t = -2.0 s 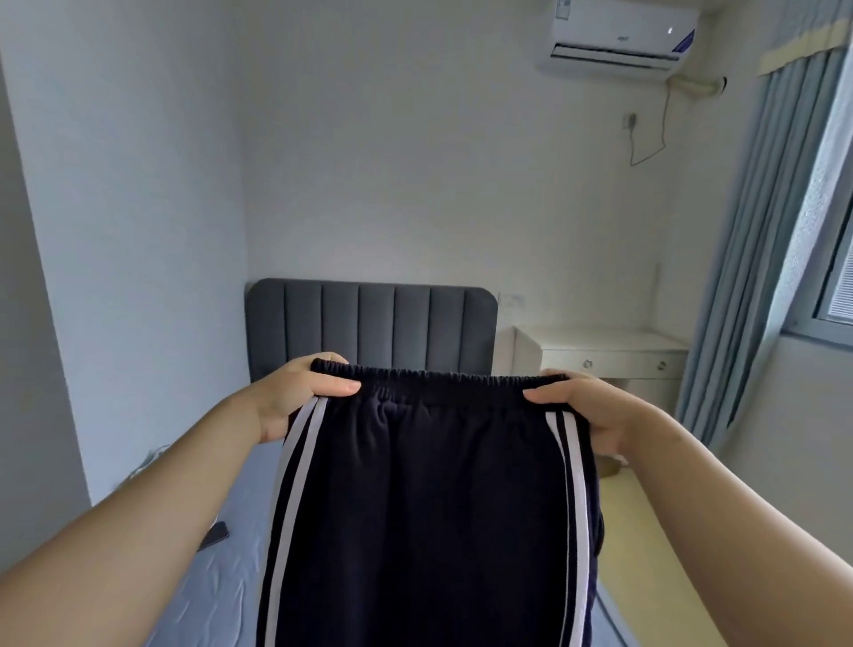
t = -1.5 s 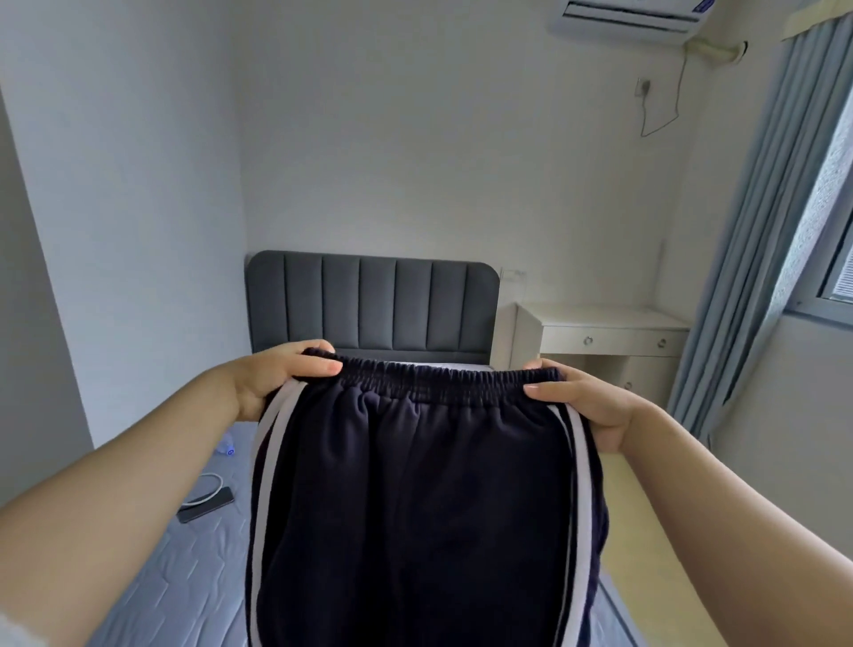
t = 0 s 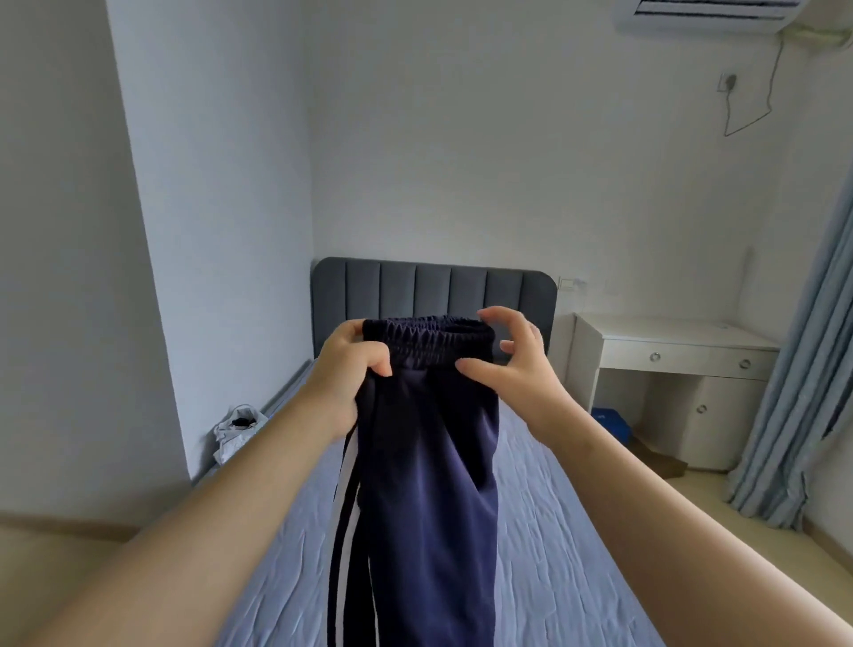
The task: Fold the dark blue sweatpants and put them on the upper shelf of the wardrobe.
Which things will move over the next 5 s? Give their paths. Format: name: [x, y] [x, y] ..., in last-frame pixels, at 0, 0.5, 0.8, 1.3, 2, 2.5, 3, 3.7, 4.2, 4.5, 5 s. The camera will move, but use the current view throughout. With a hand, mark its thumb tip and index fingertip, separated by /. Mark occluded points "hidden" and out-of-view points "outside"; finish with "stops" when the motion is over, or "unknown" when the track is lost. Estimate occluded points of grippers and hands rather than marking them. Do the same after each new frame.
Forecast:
dark blue sweatpants with wide white side stripes: [421, 480] [405, 493] [378, 502] [312, 450] [213, 366] [259, 403] [248, 310] [240, 377] [205, 350] [172, 336] [193, 603]
left hand: [380, 371]/[391, 336] [369, 358]/[374, 356] [333, 369]/[339, 339] [243, 323]/[264, 338] [159, 241]/[152, 252] [227, 297]/[241, 294] [191, 196]/[197, 197] [180, 226]/[167, 227] [138, 180]/[156, 176] [69, 199]/[82, 195] [140, 549]/[153, 541]
right hand: [453, 359]/[472, 314] [410, 319]/[424, 305] [387, 375]/[385, 371] [345, 324]/[328, 341] [269, 252]/[257, 255] [310, 301]/[306, 301] [285, 216]/[288, 209] [263, 229]/[265, 239] [246, 202]/[260, 193] [206, 232]/[230, 214] [223, 596]/[239, 544]

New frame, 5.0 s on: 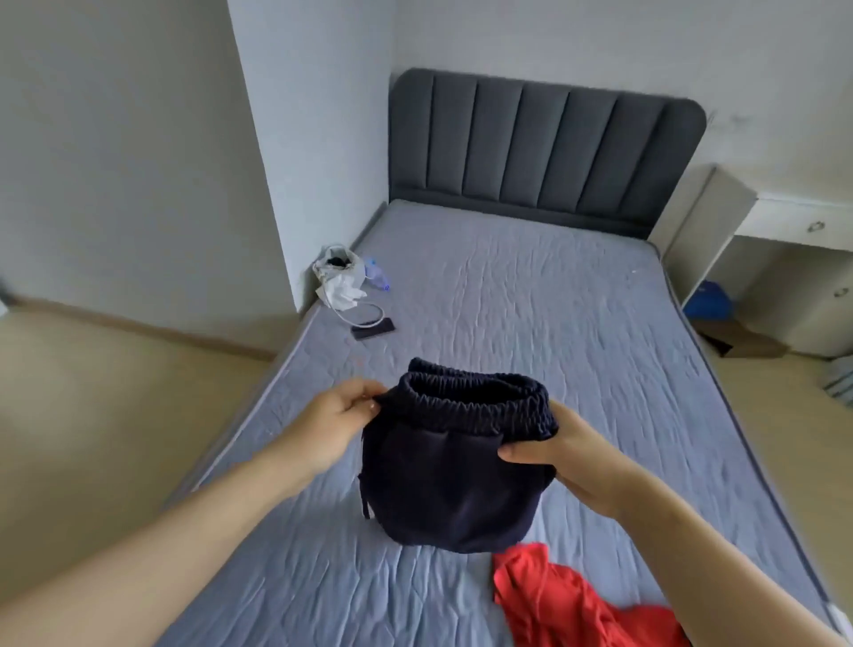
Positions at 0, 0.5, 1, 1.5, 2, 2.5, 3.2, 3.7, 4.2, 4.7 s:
dark blue sweatpants with wide white side stripes: [456, 464] [433, 526] [427, 526] [426, 539] [432, 519] [431, 508] [427, 512] [427, 512] [426, 530] [426, 607]
left hand: [375, 401]/[397, 396] [382, 491]/[399, 490] [395, 454]/[401, 454] [394, 458]/[397, 458] [400, 437]/[400, 437] [395, 500]/[378, 479] [367, 585]/[368, 583] [380, 646]/[395, 590] [357, 616]/[379, 618] outside
right hand: [494, 464]/[488, 410] [476, 539]/[466, 508] [449, 466]/[452, 463] [455, 474]/[454, 478] [469, 451]/[471, 461] [460, 505]/[477, 494] [469, 594]/[471, 596] outside/[431, 586] [463, 620]/[441, 623] outside

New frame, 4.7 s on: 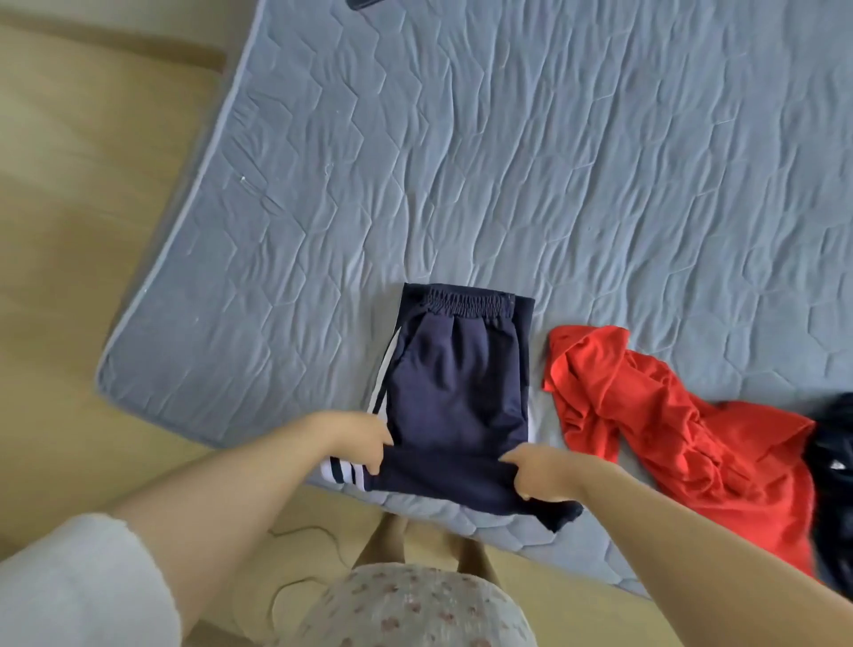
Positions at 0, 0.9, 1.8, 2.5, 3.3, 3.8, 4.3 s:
dark blue sweatpants with wide white side stripes: [453, 407] [463, 341] [472, 342] [465, 348] [464, 360] [447, 389] [478, 195]
left hand: [364, 466]/[371, 466] [407, 288]/[410, 246] [443, 333]/[447, 288] [455, 339]/[452, 304] [436, 365]/[428, 313] [406, 371]/[408, 331] [303, 74]/[336, 69]
right hand: [525, 483]/[501, 493] [533, 310]/[540, 273] [500, 339]/[507, 300] [471, 340]/[487, 308] [490, 371]/[527, 344] [498, 366]/[520, 343] [694, 44]/[693, 7]

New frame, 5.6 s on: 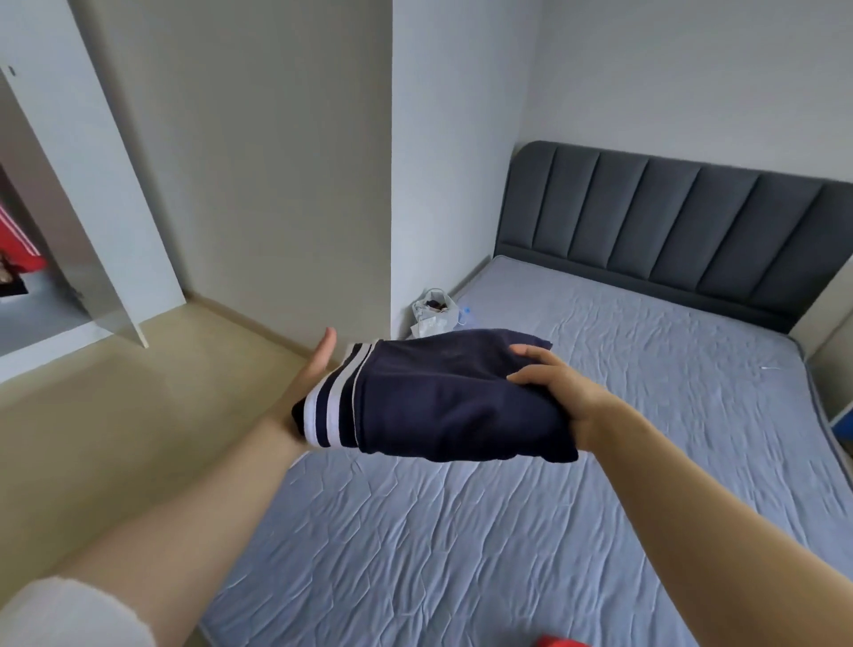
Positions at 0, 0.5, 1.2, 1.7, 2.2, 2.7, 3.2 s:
dark blue sweatpants with wide white side stripes: [440, 398] [295, 492] outside outside outside outside outside
left hand: [336, 330]/[378, 363] [211, 466]/[216, 436] outside outside outside outside outside
right hand: [502, 378]/[500, 348] [354, 463]/[346, 430] [63, 480]/[83, 445] outside outside outside outside

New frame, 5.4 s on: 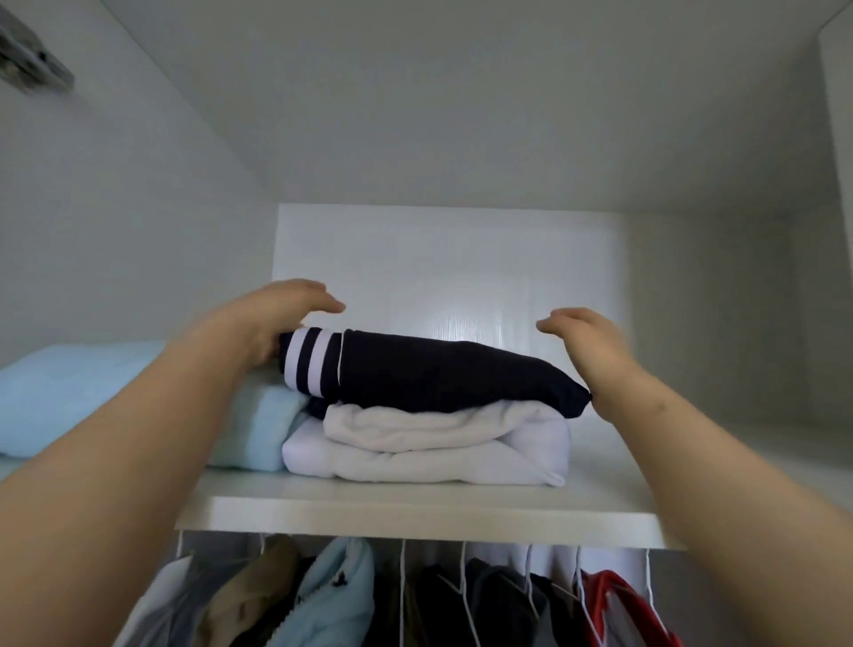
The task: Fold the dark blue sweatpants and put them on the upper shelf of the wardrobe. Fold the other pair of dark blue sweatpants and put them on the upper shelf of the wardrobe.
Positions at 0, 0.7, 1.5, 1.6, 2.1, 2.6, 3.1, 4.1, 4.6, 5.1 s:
dark blue sweatpants with wide white side stripes: [429, 372] [424, 394] [379, 398] [379, 398] hidden hidden hidden hidden hidden hidden
left hand: [344, 307]/[349, 303] [382, 372]/[396, 370] [362, 503]/[378, 421] [388, 612]/[412, 501] unknown
right hand: [534, 322]/[534, 315] [434, 391]/[441, 410] [428, 524]/[446, 423] [453, 623]/[478, 480] unknown

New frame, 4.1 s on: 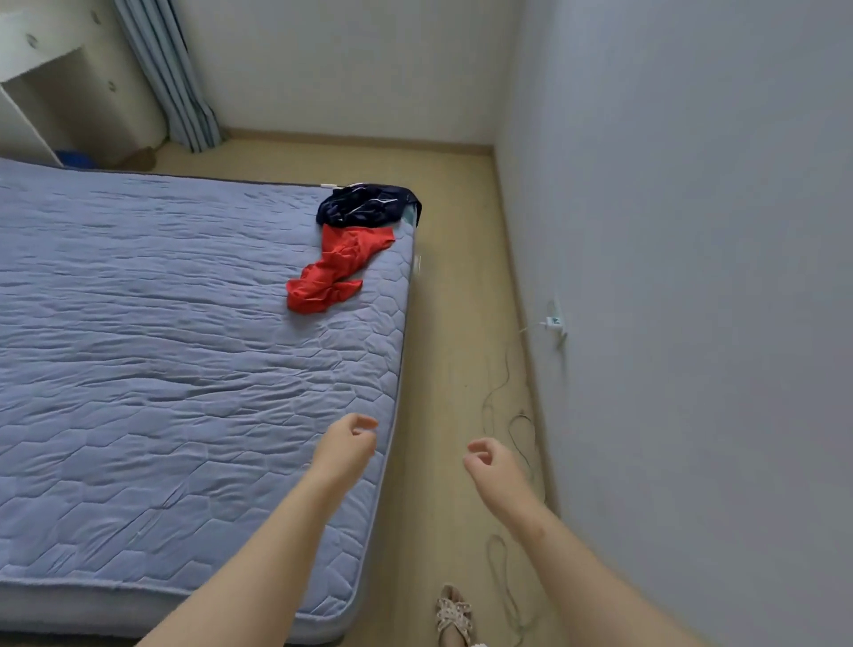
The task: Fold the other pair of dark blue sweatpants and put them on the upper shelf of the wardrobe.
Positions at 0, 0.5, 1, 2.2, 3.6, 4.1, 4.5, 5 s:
dark blue sweatpants with thin white stripes and piping: [368, 205] [368, 205] [368, 205] [368, 205] [327, 192] [226, 96] [182, 3] [228, 150]
left hand: [369, 436]/[380, 425] [417, 283]/[422, 277] [380, 185]/[384, 182] [378, 218]/[379, 214] [232, 143]/[238, 144] outside outside [135, 17]/[123, 16]
right hand: [465, 453]/[462, 446] [491, 297]/[487, 299] [426, 188]/[425, 193] [390, 201]/[395, 197] [305, 177]/[308, 173] outside outside [217, 68]/[192, 70]

